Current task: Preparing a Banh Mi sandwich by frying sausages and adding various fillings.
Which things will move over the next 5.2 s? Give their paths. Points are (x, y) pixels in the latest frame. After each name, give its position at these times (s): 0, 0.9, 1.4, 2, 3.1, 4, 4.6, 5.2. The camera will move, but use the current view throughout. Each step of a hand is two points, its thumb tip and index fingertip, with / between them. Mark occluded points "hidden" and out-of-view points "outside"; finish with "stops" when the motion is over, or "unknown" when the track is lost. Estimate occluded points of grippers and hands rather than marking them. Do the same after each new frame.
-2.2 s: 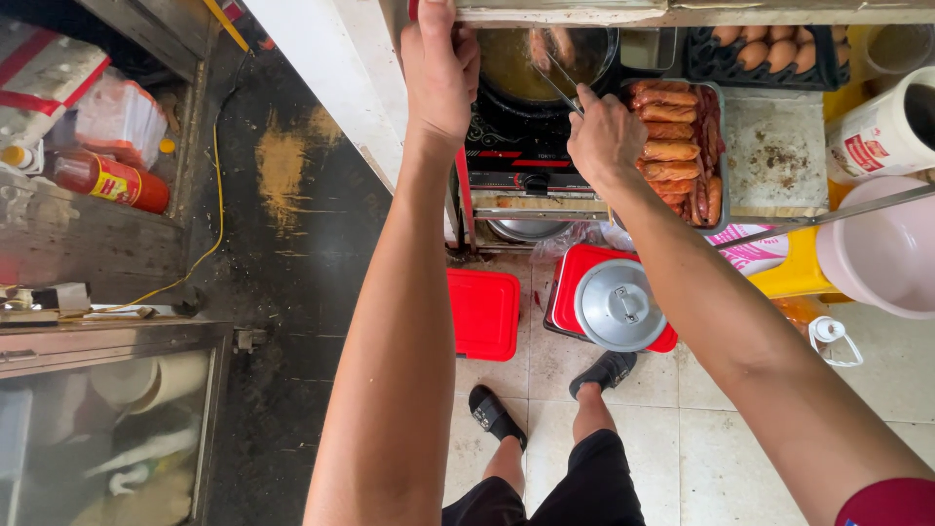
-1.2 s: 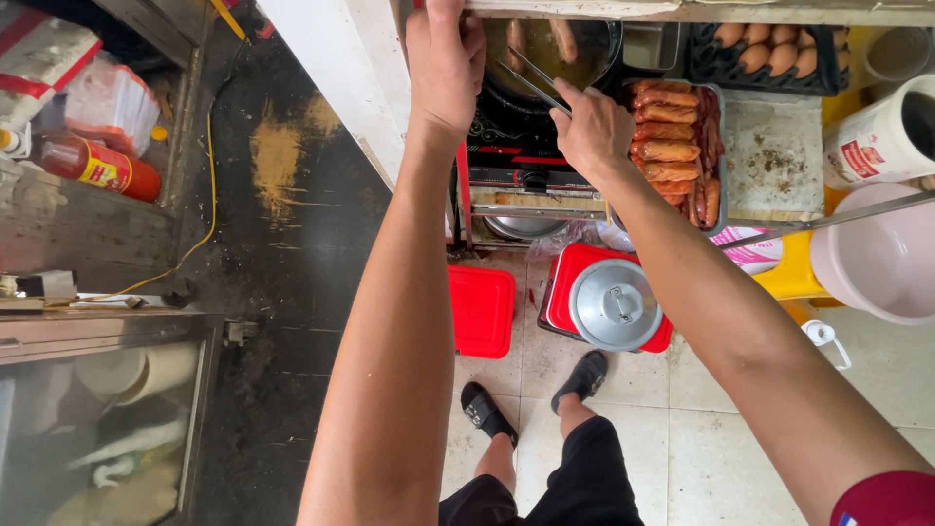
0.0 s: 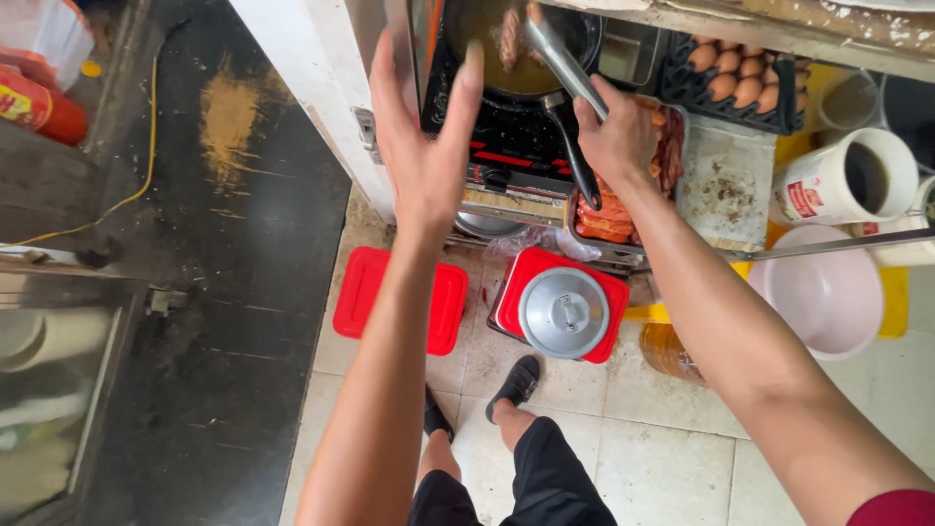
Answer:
metal tongs: (565, 66) (587, 74) (531, 81) (525, 89) (552, 48) (574, 61) (539, 42) (625, 35)
scored sausage: (535, 20) (535, 20) (535, 20) (535, 20) (535, 20) (539, 53) (507, 40) (545, 13)
left hand: (460, 72)/(403, 35) (496, 199)/(485, 187) (424, 80)/(367, 45) outside/(428, 7) outside outside outside outside
right hand: (579, 98)/(594, 72) (601, 101)/(619, 81) (539, 111)/(556, 87) (554, 108)/(542, 123) (573, 68)/(583, 45) (594, 67)/(609, 57) (562, 45)/(574, 24) (604, 35)/(627, 26)

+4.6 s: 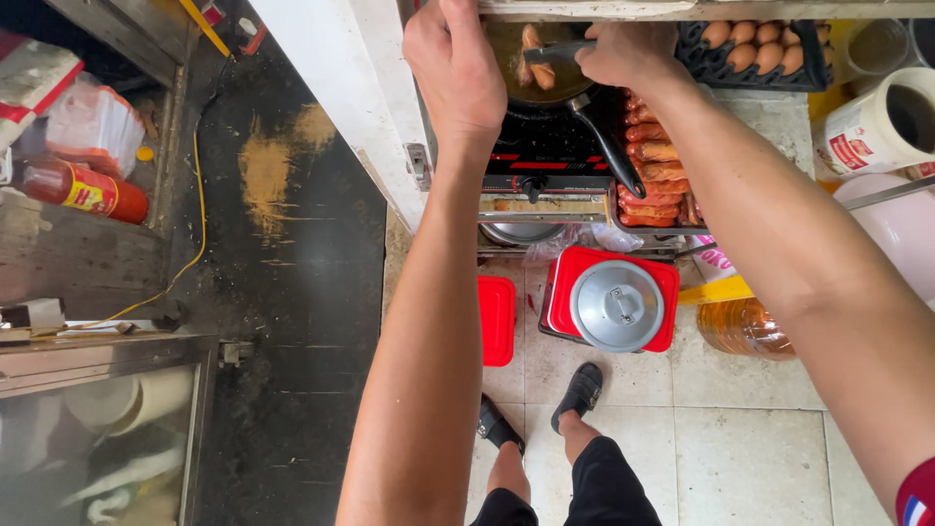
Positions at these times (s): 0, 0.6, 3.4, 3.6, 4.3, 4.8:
metal tongs: (558, 53) (640, 32) (580, 41) (604, 58) (631, 55) (657, 54)
scored sausage: (523, 69) (523, 69) (540, 54) (553, 43) (570, 40) (583, 37)
scored sausage: (538, 58) (570, 29) hidden hidden hidden hidden
left hand: outside/(464, 35) outside/(460, 20) (458, 10)/(466, 55) (454, 5)/(462, 51) (449, 10)/(455, 66) outside/(454, 47)
right hand: (581, 52)/(589, 30) (624, 35)/(643, 22) (606, 45)/(619, 25) (627, 90)/(637, 63) (625, 69)/(639, 37) (684, 87)/(687, 57)

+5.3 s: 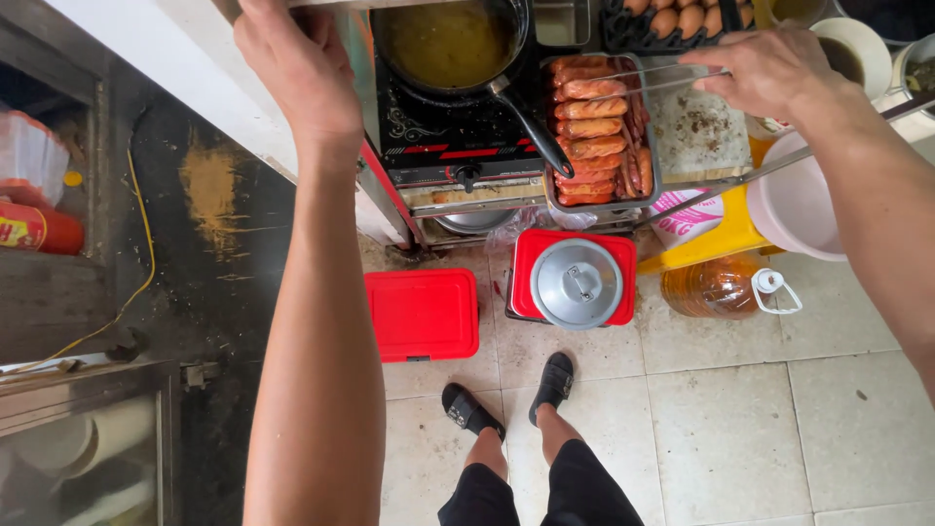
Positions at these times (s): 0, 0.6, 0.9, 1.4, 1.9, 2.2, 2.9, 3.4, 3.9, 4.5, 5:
metal tongs: (654, 77) (707, 123) (705, 120) (702, 106) (702, 106) (702, 106) (702, 106) hidden hidden hidden hidden
scored sausage: (592, 89) (582, 91) (582, 91) (582, 91) (589, 142) (606, 165) (535, 287) (185, 247) outside outside hidden
metal tray of sausages: (599, 133) (599, 133) (599, 133) (611, 135) (606, 181) (614, 208) (531, 376) (155, 367) outside outside outside
left hand: outside/(300, 57) (484, 226)/(452, 217) (630, 221)/(614, 217) (639, 205)/(618, 212) (629, 254)/(611, 251) (624, 285)/(606, 277) (495, 488)/(480, 463) outside outside outside outside
right hand: (699, 87)/(686, 60) (722, 154)/(734, 149) (713, 156)/(731, 141) (679, 106)/(679, 97) (615, 96)/(610, 98) (635, 129)/(626, 132) (586, 267)/(577, 267) (252, 216)/(256, 215) outside outside outside

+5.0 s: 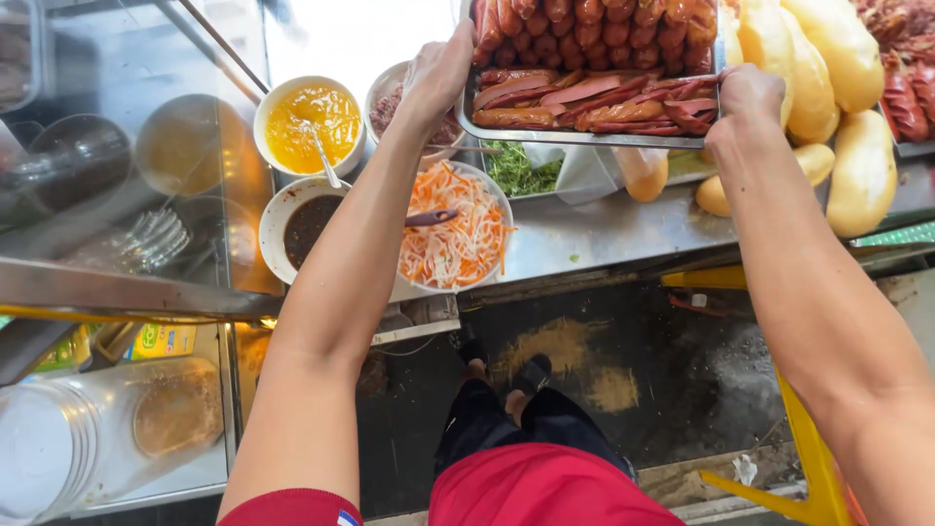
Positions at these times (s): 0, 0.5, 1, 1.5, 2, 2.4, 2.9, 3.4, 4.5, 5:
metal tray of sausages: (592, 61) outside outside (382, 9) (371, 16) outside outside stops
split baguette with pate and chili sauce: hidden hidden hidden hidden hidden hidden hidden hidden (787, 161) (851, 90)
left hand: (466, 25)/(465, 64) outside/(376, 3) outside/(284, 22) outside/(281, 44) outside/(265, 37) outside outside outside (760, 197)/(780, 154) (852, 170)/(838, 81)
right hand: (723, 70)/(723, 66) outside outside outside outside outside (744, 20)/(717, 6) (811, 64)/(772, 52) (828, 186)/(840, 114) outside

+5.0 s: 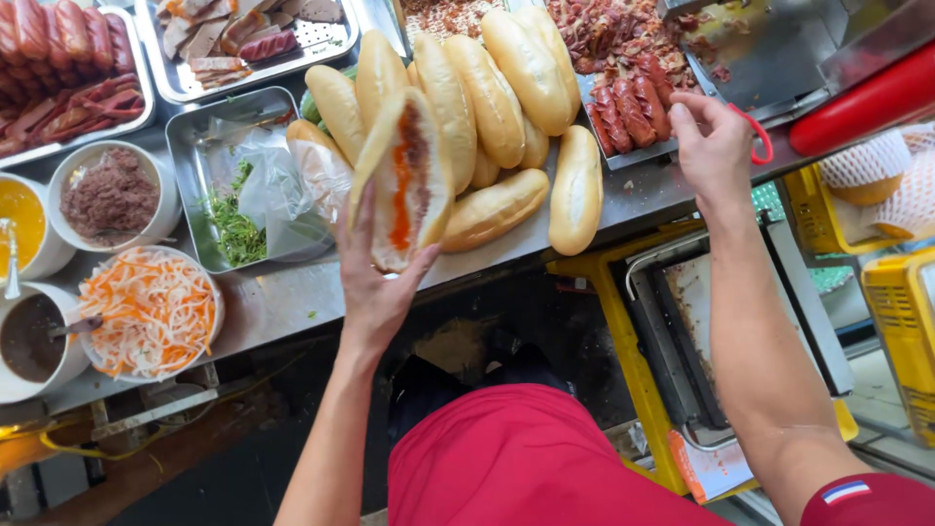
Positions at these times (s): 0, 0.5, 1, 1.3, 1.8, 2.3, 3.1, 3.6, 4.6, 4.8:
split baguette with pate and chili sauce: (400, 181) (192, 370) outside outside outside outside outside outside outside outside
left hand: (438, 249)/(369, 181) (281, 385)/(148, 399) outside outside outside outside outside outside outside outside
right hand: (666, 110)/(663, 97) (405, 197)/(391, 188) outside outside outside outside outside outside outside outside

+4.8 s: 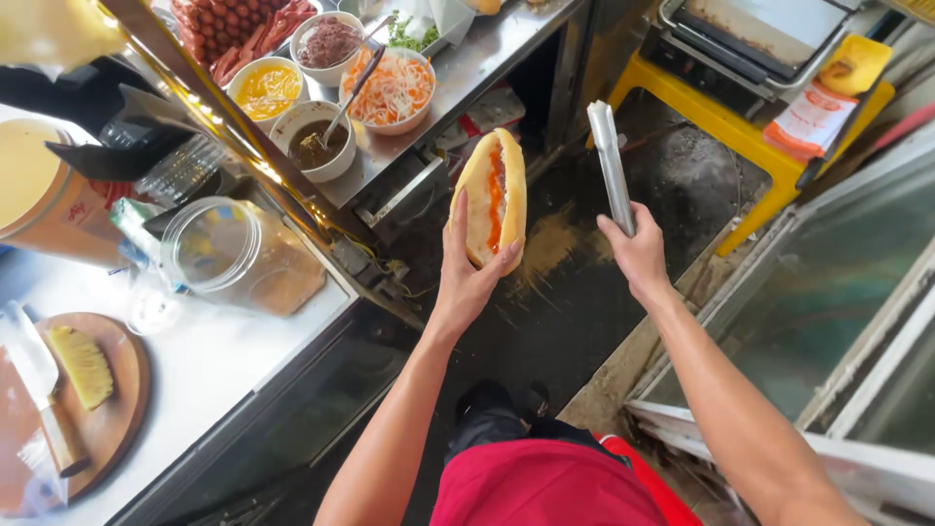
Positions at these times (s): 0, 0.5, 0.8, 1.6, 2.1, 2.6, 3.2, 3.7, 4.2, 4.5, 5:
metal tongs: (611, 168) outside outside outside outside (430, 9) outside outside outside outside outside
split baguette with pate and chili sauce: (491, 200) (441, 32) outside outside outside outside outside outside outside outside outside
clear plastic bag: (446, 18) (446, 18) (446, 18) outside stops
bunch of green herbs: hidden hidden hidden hidden hidden (414, 11) outside outside outside outside outside
left hand: (515, 247)/(459, 188) (475, 71)/(414, 39) (462, 14)/outside outside outside/(388, 6) (439, 3)/(374, 8) outside outside outside outside outside
right hand: (605, 222)/(616, 208) (501, 26)/(515, 21) outside outside outside (454, 11)/(437, 3) outside outside outside outside outside

